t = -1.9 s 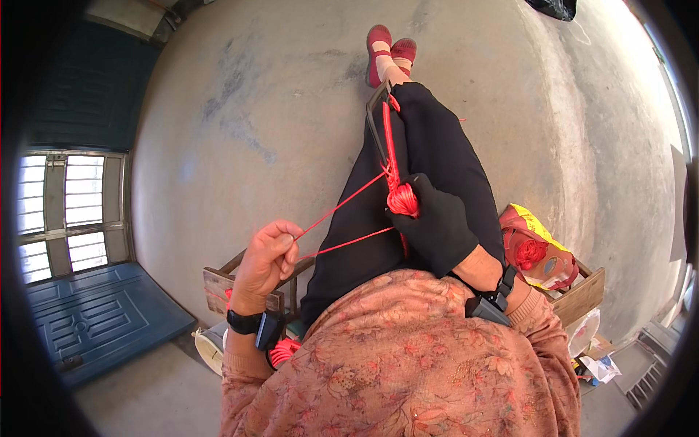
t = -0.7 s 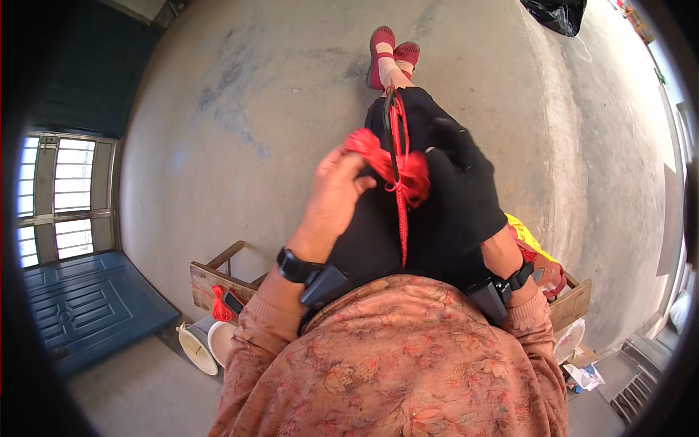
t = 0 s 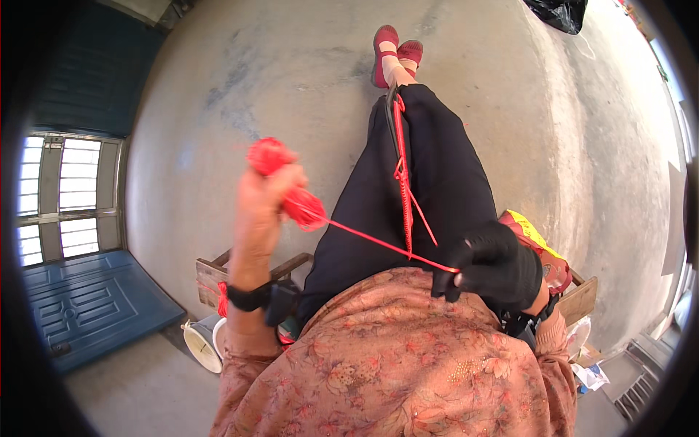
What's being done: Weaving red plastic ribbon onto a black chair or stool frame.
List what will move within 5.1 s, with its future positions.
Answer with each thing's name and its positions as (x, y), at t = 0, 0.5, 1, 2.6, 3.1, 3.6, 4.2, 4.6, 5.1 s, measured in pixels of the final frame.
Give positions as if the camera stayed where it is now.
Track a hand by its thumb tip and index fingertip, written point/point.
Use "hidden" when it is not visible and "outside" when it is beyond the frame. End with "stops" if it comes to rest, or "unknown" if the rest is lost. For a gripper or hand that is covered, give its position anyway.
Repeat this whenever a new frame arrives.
red plastic ribbon bundle: (287, 186) (366, 179) (400, 154) (507, 251) (473, 212) (437, 199) (408, 143) (314, 139) (301, 208)
left hand: (289, 168)/(291, 156) (380, 172)/(370, 159) (393, 172)/(393, 158) (369, 217)/(391, 245) (338, 196)/(375, 196) (340, 246)/(347, 260) (391, 166)/(395, 149) (274, 129)/(298, 113) (301, 190)/(308, 184)
right hand: (452, 283)/(443, 287) (508, 236)/(498, 216) (412, 160)/(413, 141) (512, 249)/(486, 242) (457, 205)/(456, 197) (418, 191)/(417, 184) (425, 154)/(421, 134) (440, 150)/(467, 96) (428, 254)/(430, 243)

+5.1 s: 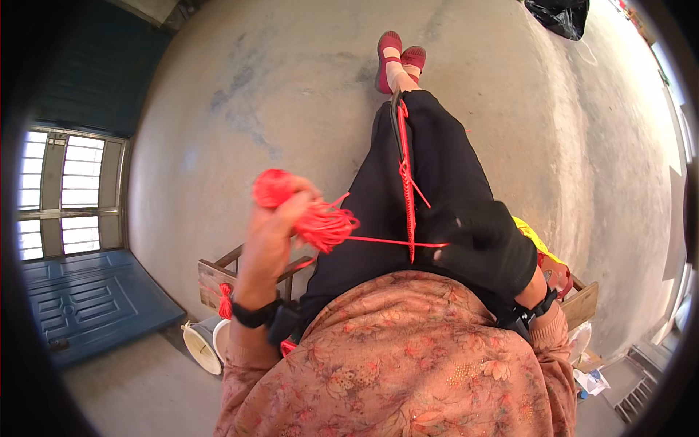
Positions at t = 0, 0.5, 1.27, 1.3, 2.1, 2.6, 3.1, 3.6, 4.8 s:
red plastic ribbon bundle: (306, 210) (368, 188) (375, 152) (375, 152) (518, 226) (478, 200) (450, 152) (320, 147) (331, 130)
left hand: (306, 191)/(313, 186) (392, 185)/(379, 171) (376, 163)/(368, 149) (371, 162)/(363, 150) (379, 170)/(414, 187) (349, 223)/(358, 236) (385, 158)/(393, 137) (280, 137)/(302, 123) (333, 144)/(326, 126)
right hand: (431, 256)/(433, 245) (463, 238)/(455, 232) (414, 168)/(411, 149) (414, 169)/(412, 149) (552, 208)/(510, 206) (499, 152)/(488, 155) (456, 162)/(458, 136) (430, 162)/(451, 106) (490, 129)/(484, 115)

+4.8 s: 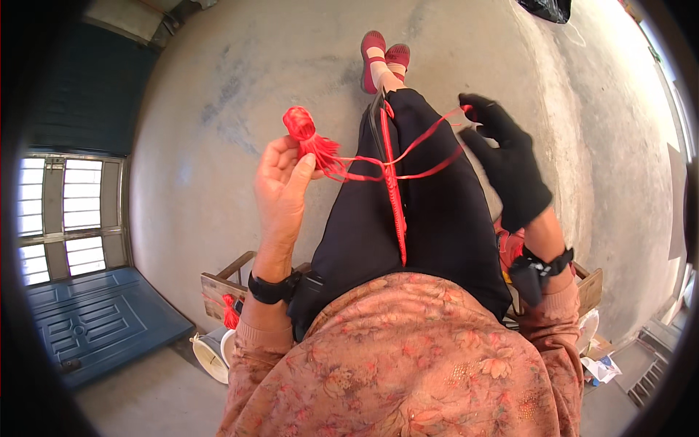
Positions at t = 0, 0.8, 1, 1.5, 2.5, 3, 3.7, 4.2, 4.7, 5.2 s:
red plastic ribbon bundle: (310, 140) (359, 160) (385, 158) (585, 240) (431, 191) (382, 162) (317, 203) (182, 330) (360, 172) (298, 155)
left hand: (313, 154)/(305, 136) (353, 169)/(351, 158) (376, 176)/(375, 162) (383, 199)/(426, 222) (285, 261)/(307, 256) (371, 162)/(380, 153) (327, 212)/(321, 206) (150, 352)/(137, 313) (386, 182)/(369, 161) (316, 164)/(305, 141)
right hand: (470, 124)/(464, 109) (393, 165)/(390, 153) (404, 158)/(397, 147) (567, 180)/(551, 150) (421, 176)/(417, 166) (392, 149)/(394, 118) (410, 176)/(417, 118) (353, 201)/(336, 164) (440, 223)/(438, 229) (450, 121)/(439, 91)

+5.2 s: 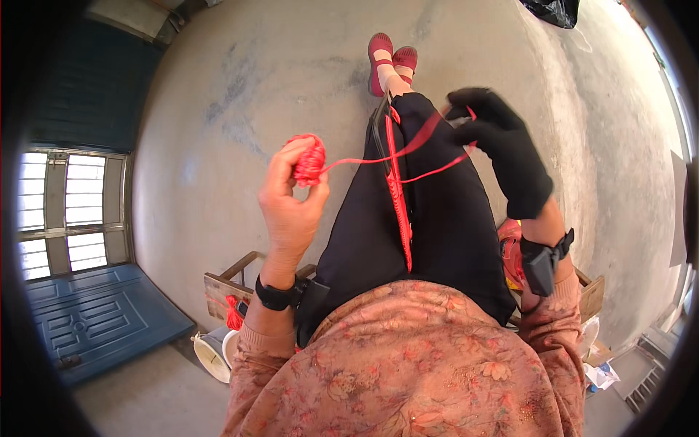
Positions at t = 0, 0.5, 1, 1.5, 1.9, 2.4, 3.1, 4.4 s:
red plastic ribbon bundle: (307, 161) (366, 154) (516, 161) (467, 199) (399, 204) (379, 219) (384, 221) (400, 218)
black metal frame with red weaving: (391, 173) (391, 173) (391, 173) (391, 173) (391, 173) (347, 177) (352, 178) (359, 168)
left hand: (325, 170)/(315, 147) (366, 162)/(358, 155) (356, 188)/(373, 182) (308, 210)/(342, 207) (321, 258)/(329, 264) (334, 182)/(344, 174) (368, 209)/(360, 213) (364, 202)/(375, 201)
right hand: (462, 131)/(451, 100) (400, 179)/(393, 156) (537, 117)/(507, 109) (442, 197)/(445, 179) (382, 217)/(399, 189) (373, 243)/(389, 217) (377, 241)/(387, 211) (387, 238)/(395, 212)

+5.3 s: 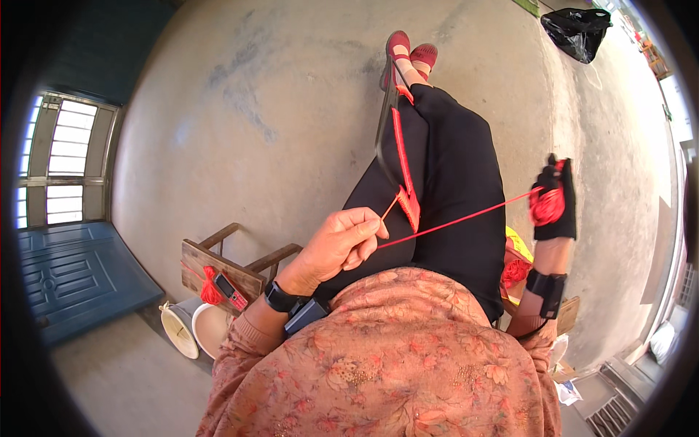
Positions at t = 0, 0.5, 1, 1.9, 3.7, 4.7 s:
red plastic ribbon bundle: (547, 203) (461, 158) (369, 159) (278, 214) (532, 299) (443, 202)
left hand: (373, 219)/(380, 235) (389, 177)/(395, 153) (348, 146)/(364, 140) (277, 184)/(272, 191) (330, 165)/(363, 184) (291, 306)/(301, 309)
right hand: (566, 162)/(542, 152) (464, 171)/(469, 148) (440, 191)/(452, 148) (457, 307)/(448, 297) (550, 283)/(517, 246) (431, 193)/(437, 173)

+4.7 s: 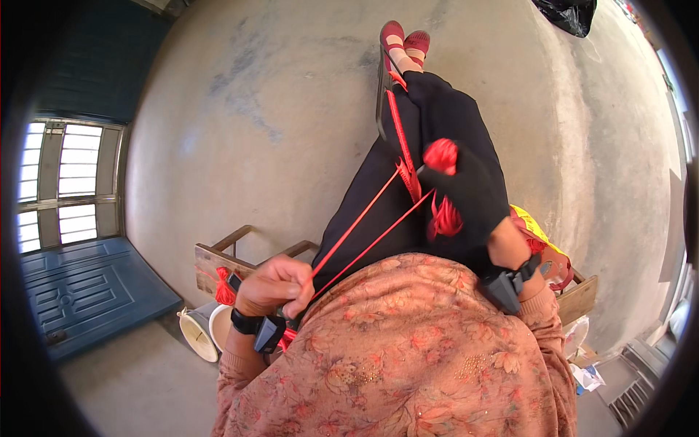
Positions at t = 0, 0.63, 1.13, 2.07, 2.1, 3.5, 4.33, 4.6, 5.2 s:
red plastic ribbon bundle: (442, 180) (420, 155) (287, 149) (378, 172) (376, 172) (421, 189) (409, 151) (361, 142) (289, 207)
left hand: (292, 294)/(303, 296) (387, 169)/(393, 164) (241, 139)/(267, 130) (404, 181)/(385, 162) (402, 181)/(385, 162) (337, 240)/(348, 246) (382, 155)/(389, 137) (332, 131)/(345, 131) (283, 179)/(280, 175)
right hand: (429, 172)/(434, 152) (419, 158)/(421, 136) (410, 152)/(411, 95) (492, 253)/(489, 255) (495, 244)/(491, 245) (411, 201)/(418, 167) (412, 134)/(420, 109) (431, 127)/(442, 100) (429, 251)/(423, 245)

